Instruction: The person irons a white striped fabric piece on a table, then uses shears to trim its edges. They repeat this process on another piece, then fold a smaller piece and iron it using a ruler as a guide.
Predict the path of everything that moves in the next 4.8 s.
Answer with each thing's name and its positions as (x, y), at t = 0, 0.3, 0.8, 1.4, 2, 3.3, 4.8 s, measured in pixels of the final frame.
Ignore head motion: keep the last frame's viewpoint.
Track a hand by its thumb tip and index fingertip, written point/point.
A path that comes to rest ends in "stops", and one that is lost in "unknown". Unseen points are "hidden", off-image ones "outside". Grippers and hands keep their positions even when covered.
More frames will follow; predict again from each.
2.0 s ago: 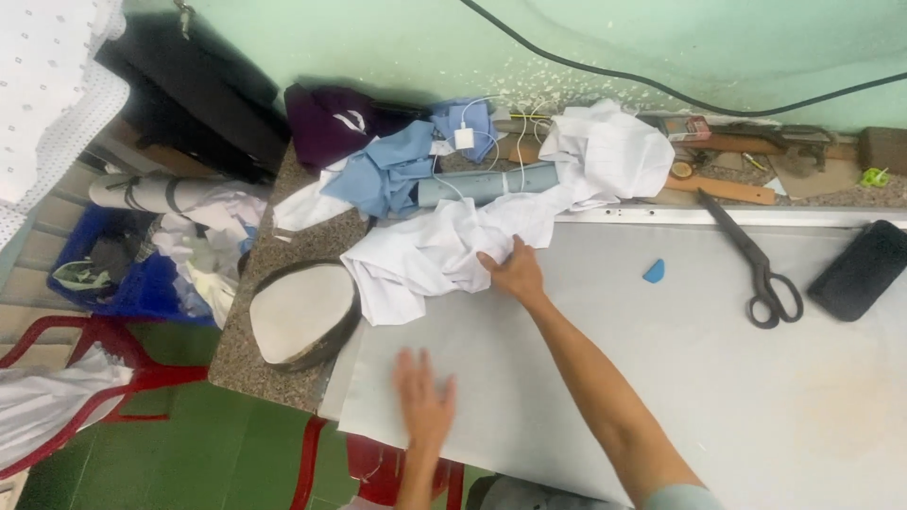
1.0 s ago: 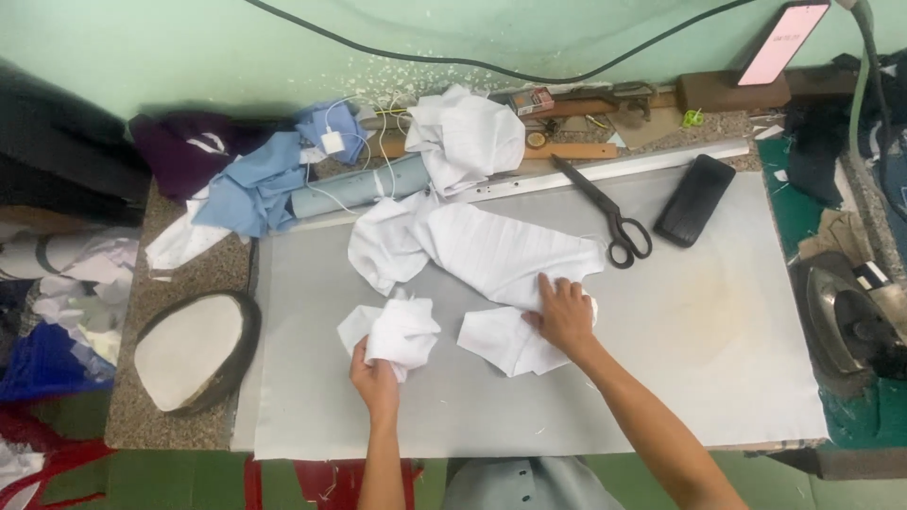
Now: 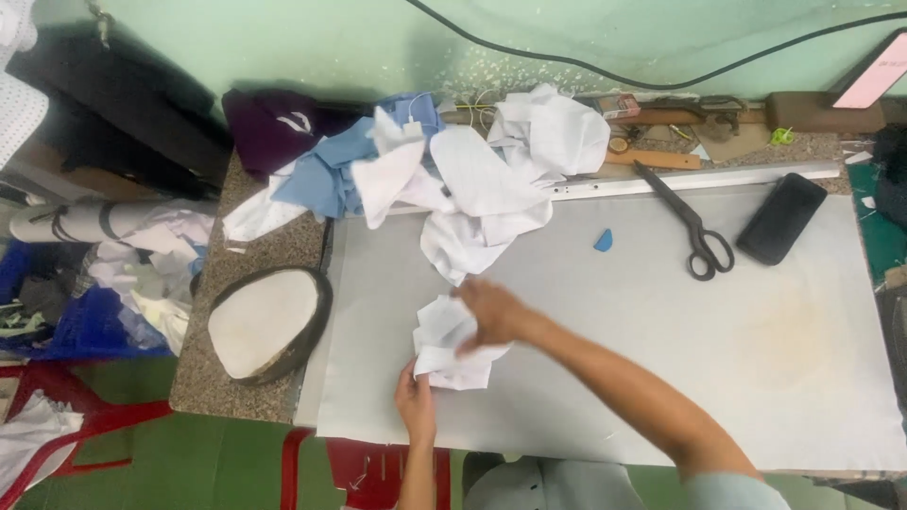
white striped fabric panel: (453, 344) (499, 335) (633, 362) (666, 373) (648, 331) (646, 400) (603, 396)
black tailor's shears: (690, 222) (690, 222) (690, 222) (690, 222) (690, 222) (690, 222) (670, 214)
left hand: (423, 368)/(421, 358) (509, 371)/(493, 336) (607, 352)/(595, 338) (706, 364)/(688, 347) (438, 414)/(448, 397) (497, 454)/(472, 417) (560, 296)/(534, 275)
right hand: (461, 349)/(456, 290) (557, 355)/(555, 357) (768, 401)/(757, 391) (831, 322)/(821, 325) outside/(902, 462) (777, 478)/(794, 437) (652, 220)/(648, 210)

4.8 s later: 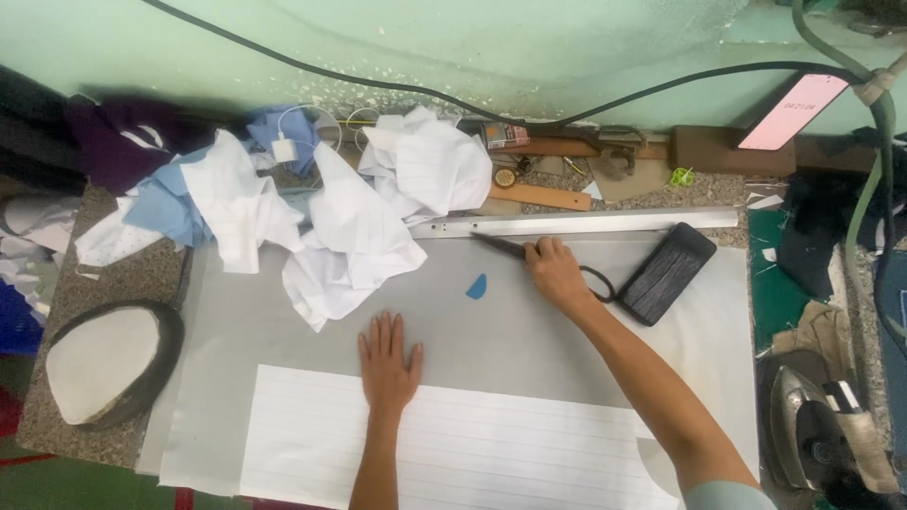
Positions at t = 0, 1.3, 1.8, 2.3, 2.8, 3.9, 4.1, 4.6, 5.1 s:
large crumpled white fabric piece: (347, 238) (347, 238) (328, 198) (335, 209) stops
long metal ruler: (475, 225) (506, 243) (725, 436) (469, 391) (480, 349) (487, 339) stops
steam iron: (819, 432) (819, 432) (819, 432) (819, 432) (819, 432) (779, 488) (590, 470) (266, 406) (293, 422)
left hand: (421, 345)/(400, 317) (417, 341)/(399, 311) (339, 243)/(327, 220) (389, 396)/(397, 367) (429, 370)/(435, 340) (530, 472)/(515, 425) (428, 438)/(415, 397) (231, 433)/(194, 419) (261, 424)/(222, 404)
right hand: (534, 260)/(532, 248) (571, 245)/(572, 225) (763, 503)/(780, 495) (499, 415)/(513, 392) (613, 407)/(621, 390) (774, 478)/(801, 449) (571, 472)/(594, 438) (224, 419)/(255, 395) (244, 430)/(279, 415)

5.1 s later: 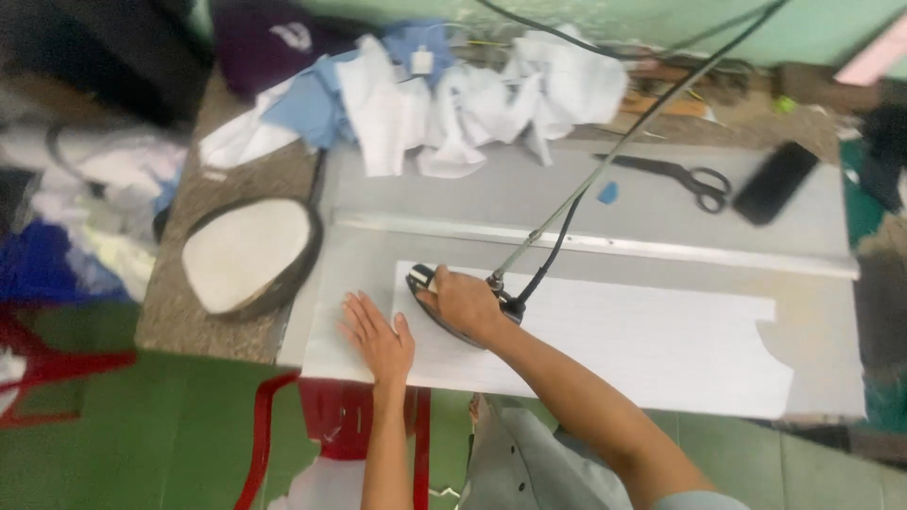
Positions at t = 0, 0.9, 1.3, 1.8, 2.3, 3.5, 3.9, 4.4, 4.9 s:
long metal ruler: (602, 245) (602, 245) (602, 245) (602, 245) (602, 245) (602, 245) (602, 245) (611, 245) (639, 293)
steam iron: (453, 302) (760, 327) (676, 329) (456, 301) (510, 305) (906, 308) outside stops
left hand: (402, 316)/(366, 296) (518, 291)/(496, 260) (506, 295)/(484, 266) (405, 346)/(369, 328) (446, 309)/(417, 283) (776, 329)/(761, 289) (708, 326)/(689, 290) (524, 249)/(520, 225) (536, 295)/(539, 269)
right hand: (421, 300)/(446, 291) (759, 303)/(779, 315) (668, 333)/(675, 314) (427, 308)/(433, 287) (482, 298)/(502, 296) outside (848, 307)/(872, 280) (693, 262)/(692, 242) (742, 300)/(730, 283)

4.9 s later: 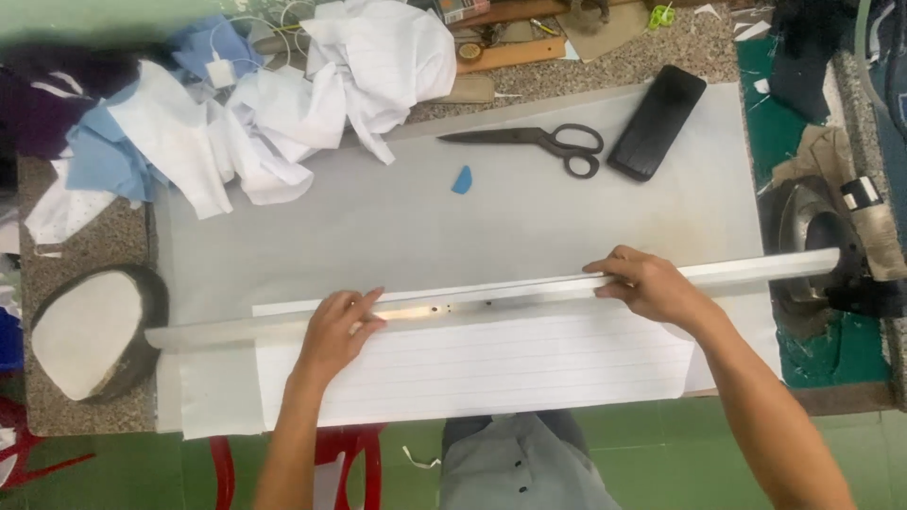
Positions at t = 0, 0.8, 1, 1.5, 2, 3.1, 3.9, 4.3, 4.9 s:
left hand: (382, 324)/(381, 293) (386, 330)/(375, 298) (383, 343)/(362, 313) (391, 338)/(366, 306) (392, 335)/(368, 305) stops
right hand: (599, 291)/(588, 271) (600, 293)/(602, 259) (702, 298)/(702, 278) (678, 305)/(687, 277) (670, 310)/(674, 289) (653, 310)/(665, 275) (649, 311)/(663, 279) (655, 306)/(662, 278) (654, 304)/(661, 274)

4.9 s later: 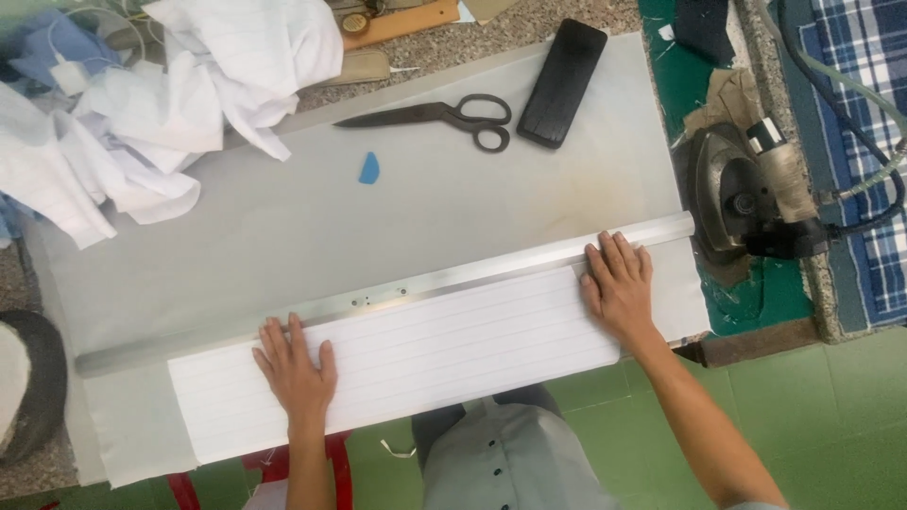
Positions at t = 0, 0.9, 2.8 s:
long metal ruler: (402, 290) (391, 240) (391, 240)
blue tailor's chalk: (368, 169) (372, 173) (588, 184)
wooden ruler: (401, 23) (401, 23) (408, 487)
left hand: (324, 343)/(290, 314) (372, 95)/(373, 85) outside
right hand: (584, 276)/(588, 245) (364, 192)/(371, 153) (608, 175)/(594, 174)

